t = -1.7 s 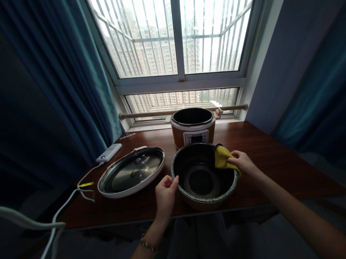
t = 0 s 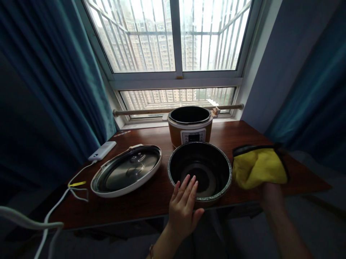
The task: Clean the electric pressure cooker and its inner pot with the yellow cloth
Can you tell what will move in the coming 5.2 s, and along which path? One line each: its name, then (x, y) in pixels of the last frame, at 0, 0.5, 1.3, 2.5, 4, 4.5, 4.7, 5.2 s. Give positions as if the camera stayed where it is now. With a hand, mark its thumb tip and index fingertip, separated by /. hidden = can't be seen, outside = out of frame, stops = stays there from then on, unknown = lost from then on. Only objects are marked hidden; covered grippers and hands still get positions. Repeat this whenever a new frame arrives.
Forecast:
yellow cloth: (259, 168) (219, 182) (220, 184) (199, 153) (221, 167) (206, 147) (197, 144) (206, 162)
left hand: (204, 210)/(199, 183) (203, 208)/(195, 181) (200, 215)/(192, 182) (202, 207)/(199, 200) (194, 197)/(199, 187) (193, 198)/(198, 194) stops
right hand: (251, 168)/(242, 165) (211, 187)/(211, 197) (213, 194)/(214, 200) (200, 155)/(201, 156) (216, 188)/(216, 190) (205, 159)/(206, 163) (196, 157)/(196, 160) (209, 168)/(207, 168)

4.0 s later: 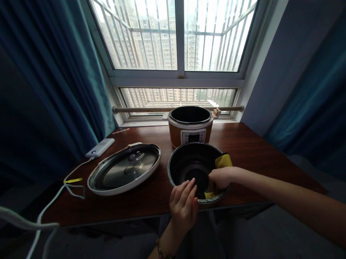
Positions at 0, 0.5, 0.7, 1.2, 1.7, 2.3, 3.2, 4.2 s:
yellow cloth: (221, 168) (206, 148) (197, 145) (205, 163) (215, 184) (193, 194) (203, 209) (180, 166)
black inner pot: (199, 173) (199, 173) (199, 173) (199, 173) (199, 173) (202, 174) (203, 179) (205, 181)
left hand: (193, 198)/(198, 188) (192, 199)/(197, 195) (192, 199)/(197, 196) (192, 199)/(197, 193) (193, 199)/(198, 190) (170, 229)/(176, 201) (226, 212)/(223, 210) (175, 168)/(182, 158)
right hand: (215, 189)/(215, 192) (204, 160)/(205, 164) (195, 158)/(195, 160) (208, 169)/(206, 169) (206, 199)/(210, 199) (188, 212)/(179, 211) (232, 184)/(228, 177) (234, 185)/(229, 177)

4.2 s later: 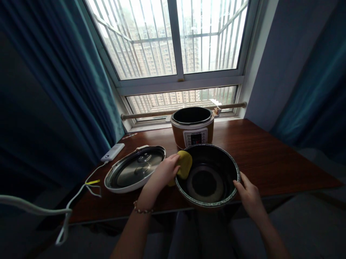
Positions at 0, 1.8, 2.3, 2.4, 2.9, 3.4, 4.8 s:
yellow cloth: (183, 164) (198, 150) (188, 157) (188, 161) (188, 193) (209, 218) hidden
left hand: (179, 165)/(185, 156) (199, 158)/(201, 161) (190, 159)/(190, 159) unknown

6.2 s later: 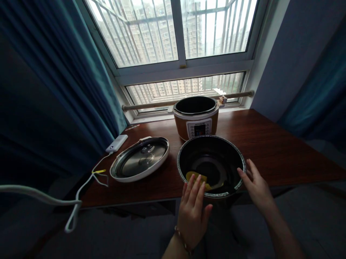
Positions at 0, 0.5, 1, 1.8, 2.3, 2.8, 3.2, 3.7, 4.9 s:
yellow cloth: (197, 179) (192, 176) (197, 164) (204, 151) (212, 162) (224, 183) (225, 171) (225, 158) (203, 179)
right hand: (240, 169)/(248, 159) (198, 177)/(191, 176) (208, 184)/(205, 179) (209, 157)/(208, 159) (207, 159)/(201, 159) (226, 183)/(217, 179) (219, 194)/(211, 198) (225, 170)/(221, 169) (207, 180)/(199, 176)

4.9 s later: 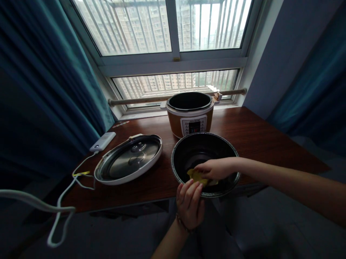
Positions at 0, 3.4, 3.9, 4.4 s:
yellow cloth: (198, 178) hidden (206, 180) (203, 180)
right hand: (203, 179)/(194, 175) (229, 170)/(221, 171) (225, 172)/(220, 170) (199, 183)/(198, 182)

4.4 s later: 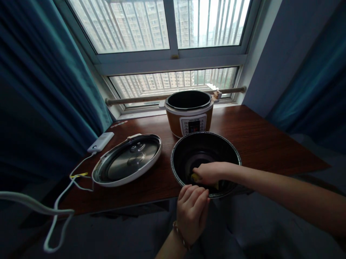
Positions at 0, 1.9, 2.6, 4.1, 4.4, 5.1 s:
yellow cloth: (203, 181) (218, 170) (216, 172) (213, 176) (222, 182) (219, 156)
right hand: (200, 184)/(198, 182) (221, 180)/(214, 173) (223, 178)/(214, 174) (217, 179)/(213, 178) (205, 190)/(201, 190) (225, 162)/(225, 163)

